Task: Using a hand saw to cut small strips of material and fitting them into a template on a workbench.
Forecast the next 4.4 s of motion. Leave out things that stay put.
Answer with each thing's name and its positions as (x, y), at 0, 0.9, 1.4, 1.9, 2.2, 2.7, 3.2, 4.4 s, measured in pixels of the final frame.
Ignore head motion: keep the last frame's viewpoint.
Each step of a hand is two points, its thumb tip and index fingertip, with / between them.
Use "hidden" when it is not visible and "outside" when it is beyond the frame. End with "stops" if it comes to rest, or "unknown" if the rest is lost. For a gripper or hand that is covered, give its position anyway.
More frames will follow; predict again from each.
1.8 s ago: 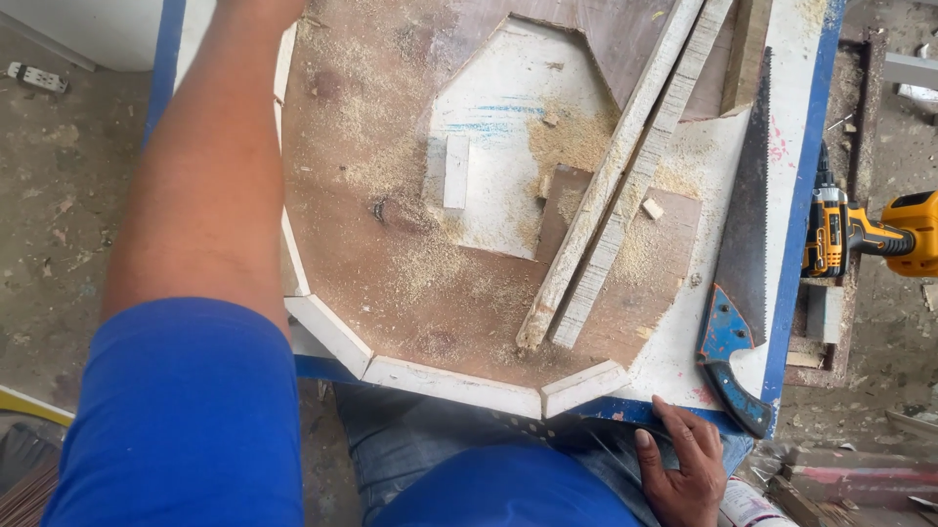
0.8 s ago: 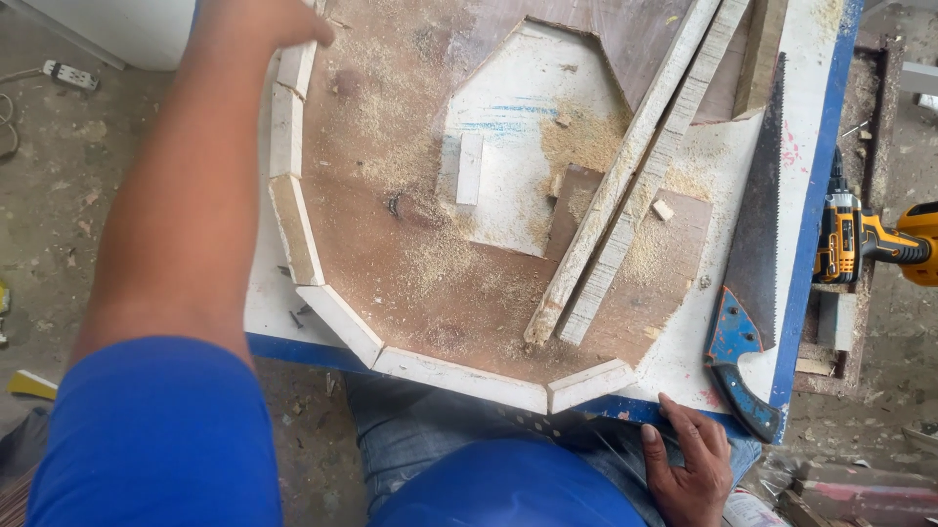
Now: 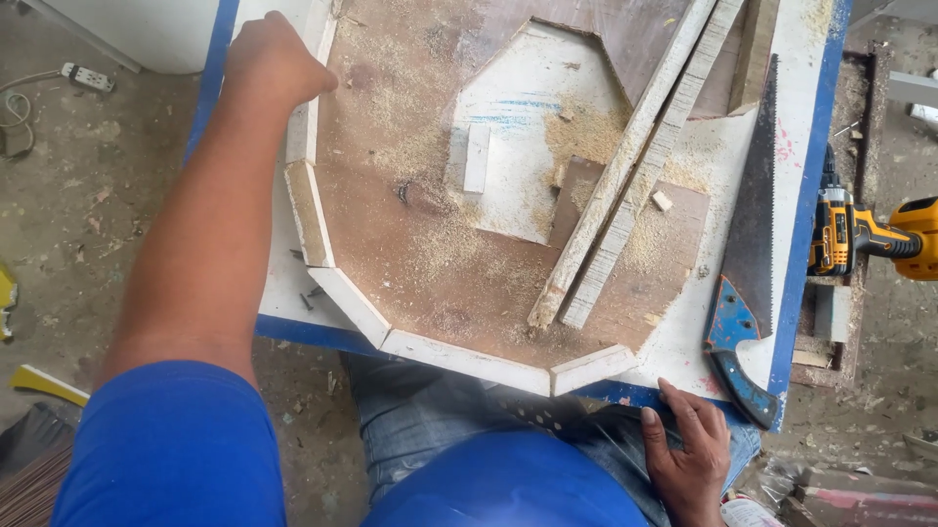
left hand: (326, 84)/(284, 53) (307, 162)/(262, 121) (322, 231)/(244, 192) (325, 252)/(250, 209) (329, 250)/(246, 207) (347, 296)/(257, 246) (382, 360)/(395, 323) (549, 402)/(544, 370)
right hand: (648, 411)/(662, 384) (646, 414)/(661, 386) (644, 411)/(661, 384) (645, 412)/(661, 386) (645, 413)/(661, 387) (644, 413)/(660, 387) (641, 417)/(659, 390) (578, 384)/(571, 363)

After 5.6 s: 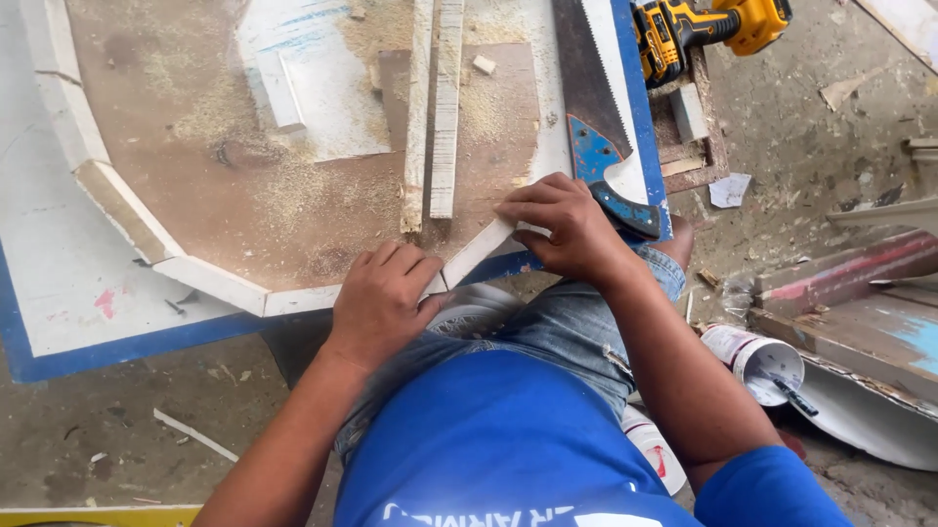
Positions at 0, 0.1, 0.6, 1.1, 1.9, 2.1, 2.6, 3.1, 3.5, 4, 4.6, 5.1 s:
long white wooden strip: (419, 111) (419, 111) (419, 111) (419, 111) (419, 111) (419, 111) (419, 111) (419, 111) (425, 59) (400, 43) (354, 22) (360, 83)
long white wooden strip: (447, 108) (447, 108) (447, 108) (447, 108) (447, 108) (447, 108) (447, 108) (447, 108) (447, 108) (447, 61) (492, 36) (513, 50)
hand saw with blue handle: (592, 97) (592, 97) (592, 97) (592, 97) (592, 97) (592, 97) (592, 97) (602, 83) (615, 79) (636, 98) stops
left hand: (451, 297)/(437, 266) (452, 298)/(438, 266) (452, 296)/(438, 265) (451, 295)/(437, 266) (459, 261)/(433, 227) (422, 180)/(401, 158) (411, 144)/(386, 124) (436, 139)/(407, 119) (430, 124)/(397, 94) (390, 116)/(381, 86) (366, 135)/(344, 102) (480, 193)/(483, 183)
right hand: (513, 235)/(497, 211) (509, 232)/(496, 213) (512, 235)/(501, 216) (517, 233)/(499, 215) (539, 214)/(523, 189) (565, 190)/(565, 163) (624, 233)/(635, 208) (615, 217)/(625, 182) (596, 184)/(607, 154) (422, 112)/(462, 67) (491, 89)/(482, 72) (502, 87)/(498, 65)

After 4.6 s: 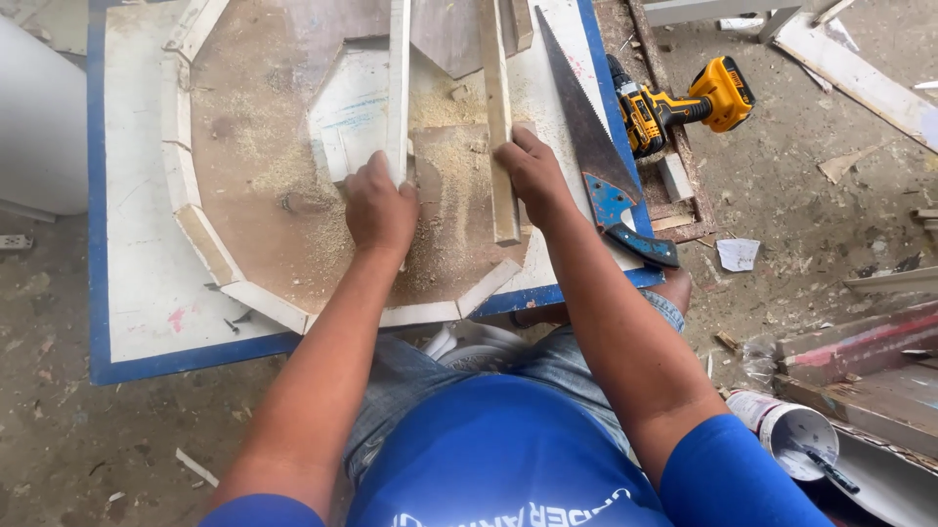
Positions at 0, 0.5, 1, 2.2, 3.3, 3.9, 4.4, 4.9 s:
long white wooden strip: (399, 102) (401, 148) stops
long white wooden strip: (498, 110) (513, 119) (571, 133) (553, 130) (556, 131) (541, 142) (556, 153) (549, 157)
left hand: (401, 185)/(386, 160) (491, 233)/(495, 226) (513, 244)/(501, 226) (517, 258)/(494, 225) (520, 254)/(493, 224) (512, 267)/(495, 230) (515, 267)/(496, 236) (516, 266)/(491, 241)
right hand: (503, 153)/(497, 141) (512, 151)/(509, 136) (552, 143)/(564, 139) (547, 169)/(565, 133) (564, 159)/(584, 131) (524, 153)/(567, 128) (531, 152)/(557, 112) (530, 160)/(554, 117)

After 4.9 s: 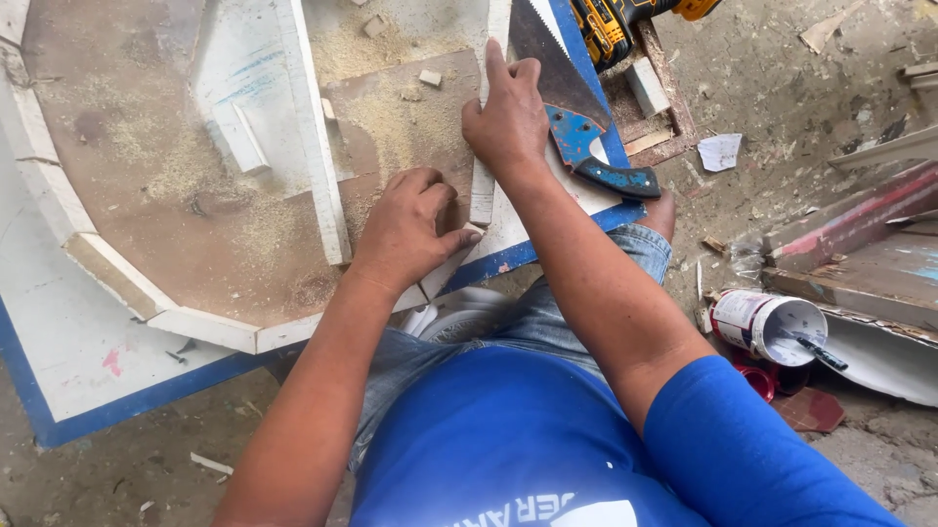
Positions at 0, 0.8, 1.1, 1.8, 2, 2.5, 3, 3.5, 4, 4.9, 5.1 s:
short white wooden piece: (450, 263) (450, 265) (451, 264) (461, 248) (465, 244) (469, 244) stops
left hand: (479, 238)/(445, 215) (479, 237)/(443, 215) (480, 237)/(442, 215) (485, 245)/(458, 221) (485, 246)/(454, 232) (474, 247)/(459, 235) stops
right hand: (476, 102)/(494, 42) (472, 99)/(494, 42) (474, 101)/(495, 42) (474, 102)/(497, 42) (475, 102)/(496, 42) (474, 101)/(496, 42) (476, 104)/(498, 43) (475, 103)/(498, 48) (483, 95)/(498, 49) (492, 88)/(502, 48) (498, 89)/(500, 49)

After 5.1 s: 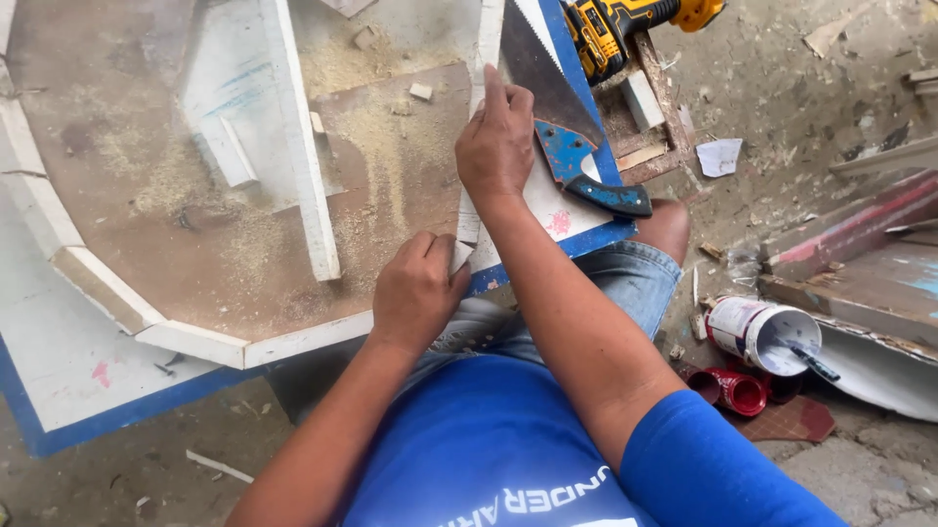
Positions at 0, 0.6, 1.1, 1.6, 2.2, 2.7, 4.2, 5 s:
right hand: (485, 108)/(487, 68) (485, 108)/(490, 69) (463, 122)/(492, 74) (463, 122)/(492, 75) (462, 130)/(492, 81) (456, 119)/(501, 71) (464, 127)/(500, 93) (464, 108)/(486, 103)

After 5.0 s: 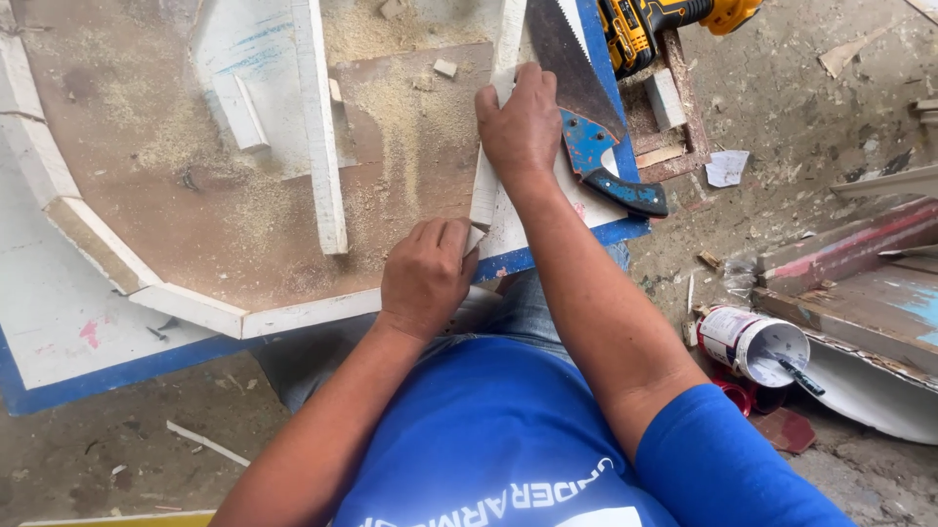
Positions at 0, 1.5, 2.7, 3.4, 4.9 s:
right hand: (489, 89)/(512, 86) (488, 95)/(513, 91) (488, 94)/(513, 88) (488, 94)/(513, 88) (481, 101)/(517, 107)

